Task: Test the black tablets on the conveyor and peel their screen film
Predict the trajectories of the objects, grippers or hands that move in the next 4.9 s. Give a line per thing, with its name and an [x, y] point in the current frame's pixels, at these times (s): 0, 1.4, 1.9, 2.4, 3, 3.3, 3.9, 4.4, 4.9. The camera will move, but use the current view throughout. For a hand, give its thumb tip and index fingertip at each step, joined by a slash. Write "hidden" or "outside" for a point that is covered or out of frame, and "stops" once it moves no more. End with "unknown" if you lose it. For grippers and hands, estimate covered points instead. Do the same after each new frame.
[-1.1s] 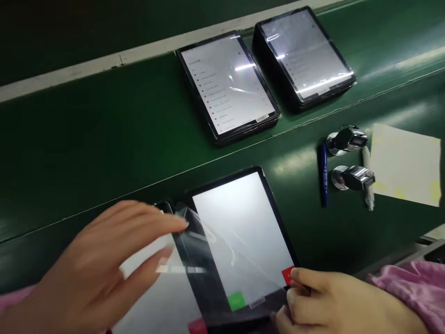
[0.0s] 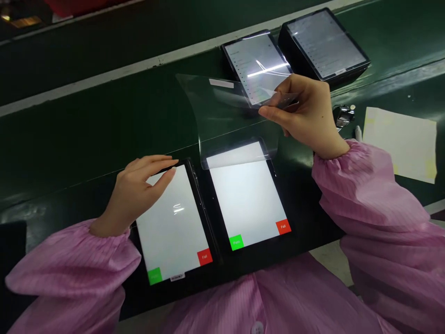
black tablet with lit screen: [172, 225] [172, 225] [172, 225] [172, 225] [204, 217] [190, 217] [180, 218] [177, 217] [174, 222]
clear screen film: [229, 119] [257, 193] stops
clear screen film: [172, 225] hidden hidden hidden [136, 132] [136, 137] [136, 156] [151, 190] [174, 222]
right hand: [252, 109]/[275, 108] [267, 208]/[254, 178] [199, 266]/[216, 260] unknown

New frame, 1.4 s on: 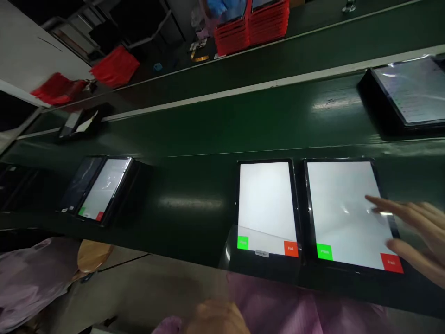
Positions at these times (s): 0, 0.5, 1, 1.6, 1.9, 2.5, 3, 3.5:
clear screen film: hidden hidden hidden [267, 128] [271, 131] [268, 144] [264, 172] [269, 204]
right hand: [377, 229]/[375, 191] [307, 249]/[303, 256] unknown

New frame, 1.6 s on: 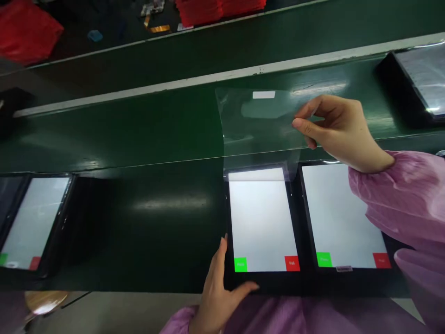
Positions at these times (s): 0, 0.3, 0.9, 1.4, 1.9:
clear screen film: [259, 132] [265, 136] [262, 154] [259, 186] [266, 220]
left hand: [250, 284]/[216, 240] [249, 275]/[222, 241] [248, 270]/[224, 253] [248, 266]/[228, 257] [244, 304]/[226, 280]
right hand: [286, 128]/[300, 127] [294, 136]/[309, 136] [298, 164]/[312, 165] [298, 199]/[306, 197] [343, 303]/[319, 287]

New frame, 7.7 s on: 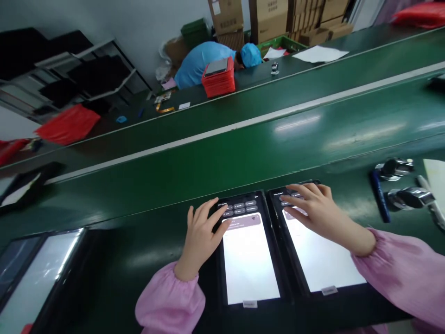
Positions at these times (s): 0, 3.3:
black tablet with lit screen: [247, 250] [243, 189]
black tablet with lit screen: [320, 246] [293, 171]
left hand: [225, 218]/[226, 207] [253, 226]/[239, 198]
right hand: [288, 204]/[282, 200] [300, 225]/[286, 214]

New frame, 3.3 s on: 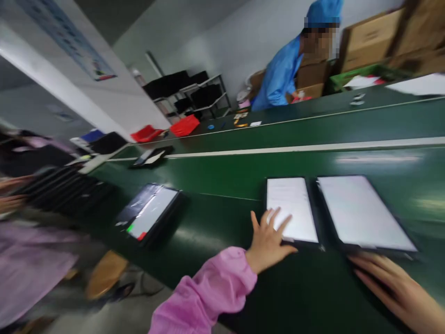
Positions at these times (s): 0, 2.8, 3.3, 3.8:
black tablet with lit screen: [291, 210] [350, 183] stops
black tablet with lit screen: [362, 213] hidden [441, 176] [441, 176]
black tablet with dark screen: [136, 206] hidden hidden [245, 246]
black tablet with white test screen: [153, 213] hidden hidden [309, 257]

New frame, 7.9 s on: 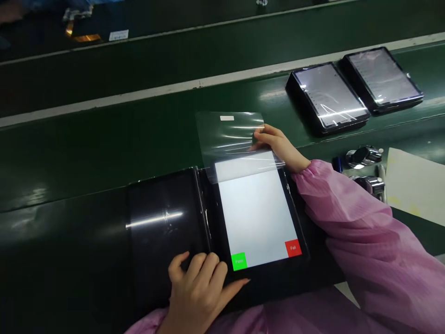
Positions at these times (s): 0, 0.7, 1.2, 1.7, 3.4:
clear screen film: [235, 146] [240, 126] [215, 122] [212, 105] [255, 231]
left hand: [241, 274]/[222, 282] [238, 289]/[221, 306] unknown
right hand: [250, 135]/[258, 137] [269, 114]/[279, 117] [257, 98]/[263, 100] [264, 112]/[269, 110] [287, 271]/[271, 249]

